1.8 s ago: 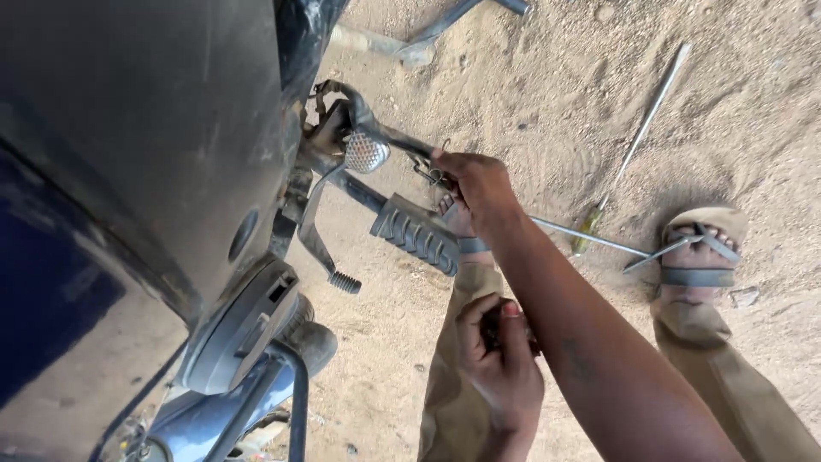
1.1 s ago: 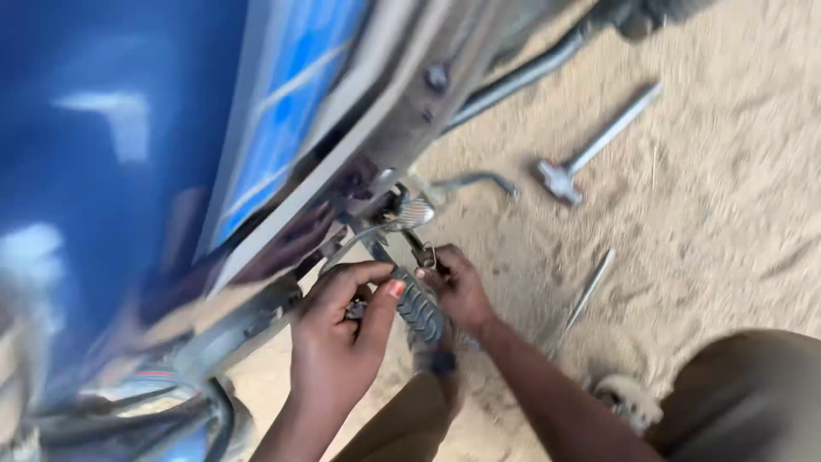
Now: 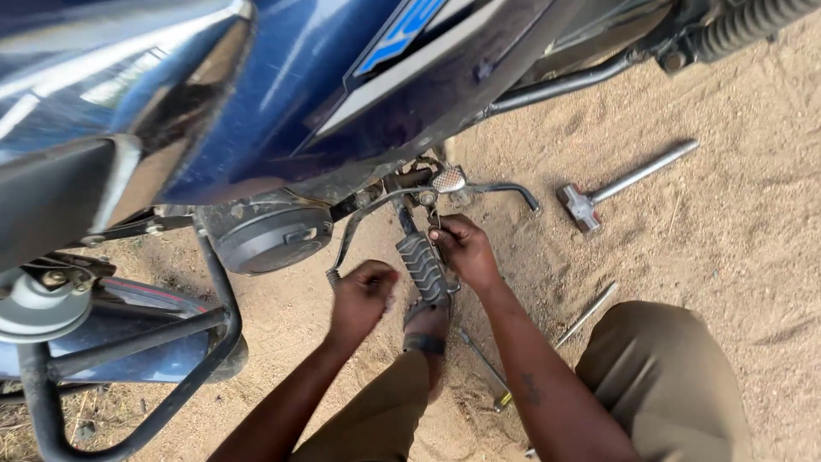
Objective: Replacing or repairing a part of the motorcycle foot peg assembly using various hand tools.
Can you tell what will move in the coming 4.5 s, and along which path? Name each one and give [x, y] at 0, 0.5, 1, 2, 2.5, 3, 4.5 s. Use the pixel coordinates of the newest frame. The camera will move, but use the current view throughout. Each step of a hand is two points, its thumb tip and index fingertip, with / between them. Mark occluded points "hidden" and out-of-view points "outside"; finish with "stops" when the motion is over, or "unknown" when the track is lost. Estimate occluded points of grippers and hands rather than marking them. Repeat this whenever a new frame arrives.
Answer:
small metal spring with wire hook: [434, 221] [446, 235] [449, 238] [424, 210] hidden hidden [431, 229]
red and white rag: [387, 300] hidden hidden [368, 247] [350, 224] [411, 201] hidden
left hand: [395, 277]/[396, 279] [403, 261]/[407, 244] [419, 261]/[419, 255] [384, 232]/[382, 225] [414, 224]/[436, 211] [461, 219]/[462, 219] [430, 238]/[434, 227]
right hand: [433, 231]/[432, 217] [439, 239]/[438, 235] [447, 241]/[446, 238] [427, 227]/[428, 202] [435, 232]/[434, 219] [450, 228]/[456, 208] [478, 262]/[439, 263]

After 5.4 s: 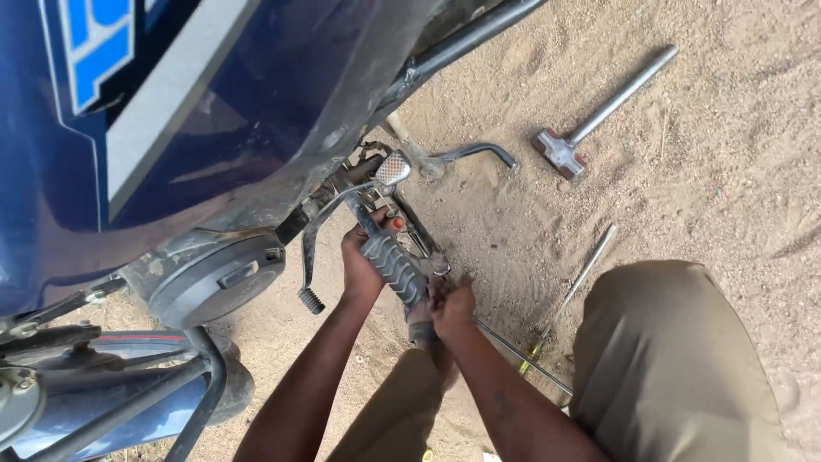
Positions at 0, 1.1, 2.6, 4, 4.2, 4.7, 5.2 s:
small metal spring with wire hook: [387, 216] [395, 228] [355, 208] [367, 218] [368, 210] stops
black motorcycle side stand: [416, 227] [462, 211] [448, 120] hidden hidden [476, 118] [476, 118]
red and white rag: hidden [408, 254] [407, 225] [416, 239] [419, 233] [415, 230] [413, 236]
left hand: [367, 224]/[383, 211] [393, 241]/[392, 226] [382, 202]/[387, 196] [396, 213]/[393, 201] [400, 210]/[393, 198] [393, 202]/[396, 191] [391, 206]/[391, 192]
right hand: [473, 275]/[441, 281] [496, 217]/[495, 232] [461, 102]/[499, 108] [520, 346]/[531, 361] [515, 354]/[524, 368] [519, 349]/[532, 360] [531, 344]/[534, 347]

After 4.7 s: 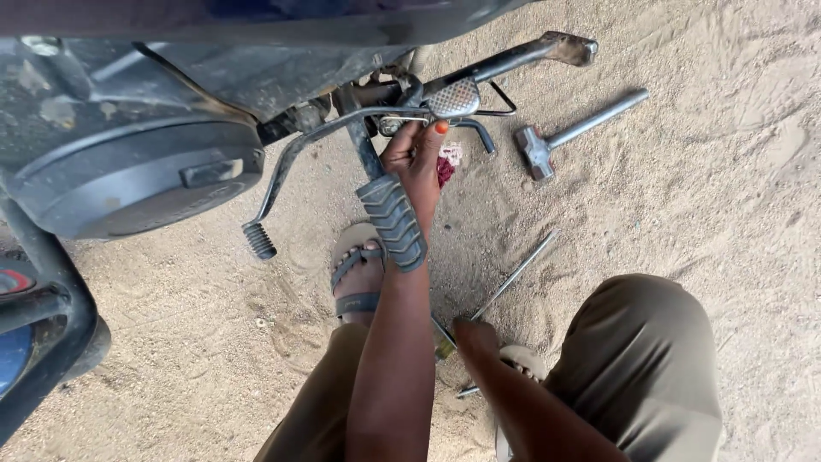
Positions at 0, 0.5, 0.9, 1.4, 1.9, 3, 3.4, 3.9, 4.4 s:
small metal spring with wire hook: [398, 123] [392, 126] [401, 122] [398, 123] [389, 145] [394, 145] [393, 147] [401, 132] [403, 131]
long screwdriver with yellow handle: [494, 298] [494, 298] [494, 298] [503, 285] [468, 276] [487, 264] [481, 269] [494, 264] [491, 305]
steel T-handle socket wrench: [446, 336] [446, 336] [446, 336] [446, 336] [438, 326] [486, 299] [530, 303] stops
red and white rag: [448, 163] [440, 171] [448, 169] [446, 168] [433, 185] [438, 187] [438, 188] [439, 181] [439, 180]
left hand: [437, 126]/[437, 116] [429, 130]/[428, 117] [438, 134]/[440, 123] [437, 130]/[441, 123] [425, 152]/[428, 145] [427, 153]/[426, 142] [427, 156]/[427, 144] [435, 149]/[433, 137] [437, 146]/[439, 137]
right hand: [460, 323]/[468, 335] [463, 322]/[463, 326] [461, 317]/[463, 323] [455, 312]/[458, 320] [449, 320]/[452, 329] [482, 279]/[490, 277] [446, 282]/[455, 296] [466, 276]/[466, 275] [497, 359]/[479, 340]

